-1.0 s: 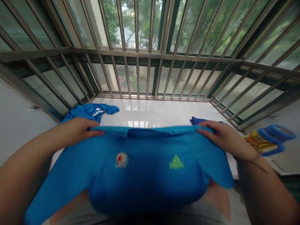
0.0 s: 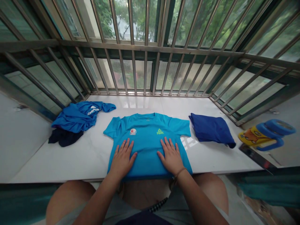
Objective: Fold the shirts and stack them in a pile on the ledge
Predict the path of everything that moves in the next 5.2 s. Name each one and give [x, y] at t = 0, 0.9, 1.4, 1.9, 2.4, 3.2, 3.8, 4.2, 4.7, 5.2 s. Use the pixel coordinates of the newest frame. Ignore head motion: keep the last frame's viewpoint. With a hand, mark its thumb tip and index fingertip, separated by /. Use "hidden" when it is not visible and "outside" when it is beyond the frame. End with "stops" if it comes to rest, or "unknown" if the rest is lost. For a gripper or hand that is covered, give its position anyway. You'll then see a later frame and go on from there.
left hand: [135, 153]/[133, 142] [108, 130]/[108, 126] [120, 130]/[114, 125] [119, 131]/[114, 126] [117, 131]/[112, 126] [118, 131]/[113, 127] [117, 131]/[113, 127] [123, 127]/[116, 123] [153, 118]/[149, 114] [159, 119]/[158, 115]
right hand: [158, 152]/[161, 140] [155, 157]/[159, 145] [155, 158]/[159, 147] [156, 159]/[158, 147] [156, 159]/[158, 148] [156, 159]/[158, 148] [157, 159]/[158, 148] [156, 162]/[157, 151] [183, 125]/[182, 123] [184, 125]/[185, 124]

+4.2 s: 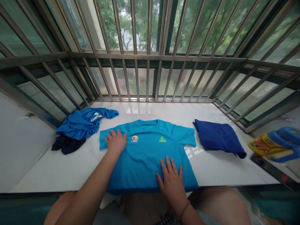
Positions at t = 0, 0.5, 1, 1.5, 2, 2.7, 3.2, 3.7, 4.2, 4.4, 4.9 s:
left hand: [125, 134]/[118, 130] [155, 124]/[152, 120] [161, 126]/[161, 122] [158, 126]/[161, 121] [160, 124]/[162, 122] [162, 126]/[161, 121] [162, 126]/[162, 121] [158, 123]/[158, 118] [108, 135]/[105, 135] [111, 131]/[109, 132] [124, 157]/[127, 153]
right hand: [159, 173]/[160, 160] [187, 132]/[186, 130] [188, 131]/[189, 131] [179, 132]/[178, 127] [161, 161]/[159, 159] [185, 148]/[182, 146] [178, 158]/[179, 148] stops

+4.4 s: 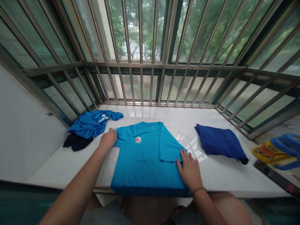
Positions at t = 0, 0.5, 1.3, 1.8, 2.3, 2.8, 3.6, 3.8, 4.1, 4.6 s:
turquoise t-shirt: [147, 157] [150, 159] [153, 160] [153, 160] [151, 160] stops
left hand: [116, 131]/[114, 132] [128, 155]/[130, 152] [123, 154]/[130, 144] [122, 150]/[127, 145] [122, 150]/[128, 147] [121, 149]/[127, 148] [122, 148]/[126, 148] [122, 148]/[126, 148] [125, 146]/[126, 147] [124, 147]/[126, 148]
right hand: [178, 160]/[181, 151] [178, 160]/[180, 151] [142, 147]/[141, 147] [147, 150]/[145, 148] [148, 124]/[146, 124] [146, 125]/[144, 124] [143, 123]/[141, 122] [148, 122]/[147, 120] [165, 142]/[164, 139] [183, 173]/[180, 163]

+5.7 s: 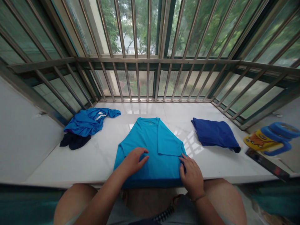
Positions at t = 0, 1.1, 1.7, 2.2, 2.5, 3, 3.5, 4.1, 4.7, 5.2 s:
turquoise t-shirt: [151, 153] [152, 154] [152, 157] [152, 160] [152, 160] [152, 159] [152, 145] [153, 147] [154, 153] [154, 154]
left hand: [147, 157]/[149, 154] [139, 117]/[139, 117] [137, 157]/[138, 159] [134, 160]/[136, 160] [135, 144]/[139, 141] [132, 137]/[131, 136] [134, 115]/[132, 114] [132, 125]/[130, 125] [125, 167]/[129, 164] [125, 162]/[128, 161]
right hand: [181, 164]/[178, 159] [160, 117]/[160, 118] [169, 156]/[167, 156] [168, 160]/[166, 160] [170, 143]/[167, 139] [170, 136]/[170, 135] [171, 113]/[171, 113] [177, 120]/[176, 120] [182, 164]/[178, 162] [182, 156]/[178, 155]

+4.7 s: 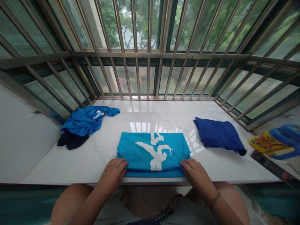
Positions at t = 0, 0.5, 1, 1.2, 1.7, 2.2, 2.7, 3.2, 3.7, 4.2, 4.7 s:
turquoise t-shirt: [154, 154] [154, 156] [153, 143] [152, 146] [152, 148] [153, 159] [152, 152] [153, 150] [162, 150] [151, 150] [150, 152]
left hand: [123, 168]/[128, 165] [123, 164]/[127, 163] [127, 120]/[128, 118] [126, 144]/[129, 144] [127, 164]/[128, 158] [116, 183]/[123, 177] [120, 159]/[119, 161] [119, 152]/[120, 148] [124, 157]/[125, 150] [127, 152]/[132, 148] [130, 151]/[133, 148]
right hand: [183, 167]/[179, 164] [183, 158]/[179, 157] [176, 118]/[174, 118] [177, 144]/[173, 143] [175, 164]/[172, 156] [184, 182]/[175, 171] [185, 162]/[184, 164] [183, 155]/[188, 150] [193, 144]/[193, 147] [151, 151]/[146, 148] [139, 162]/[136, 158]

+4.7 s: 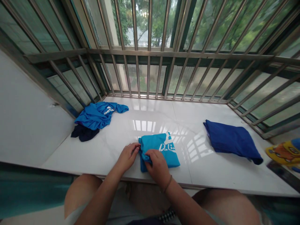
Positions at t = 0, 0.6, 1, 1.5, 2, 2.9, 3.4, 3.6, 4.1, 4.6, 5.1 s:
turquoise t-shirt: [159, 151] [159, 152] [158, 153] [178, 145] [229, 131] [230, 136] stops
left hand: [139, 148]/[141, 145] [141, 149]/[141, 138] [142, 150]/[143, 143] [141, 149]/[141, 143] [141, 150]/[140, 145] [140, 150]/[139, 142] [139, 150]/[139, 145] [138, 149]/[137, 152] [139, 151]/[137, 154] [137, 151]/[138, 153] [135, 150]/[137, 152]
right hand: [147, 160]/[144, 156] [150, 169]/[149, 170] [170, 154]/[173, 152] [191, 139]/[192, 141] [247, 124]/[250, 130] [192, 161]/[195, 155] [193, 161]/[194, 156] stops

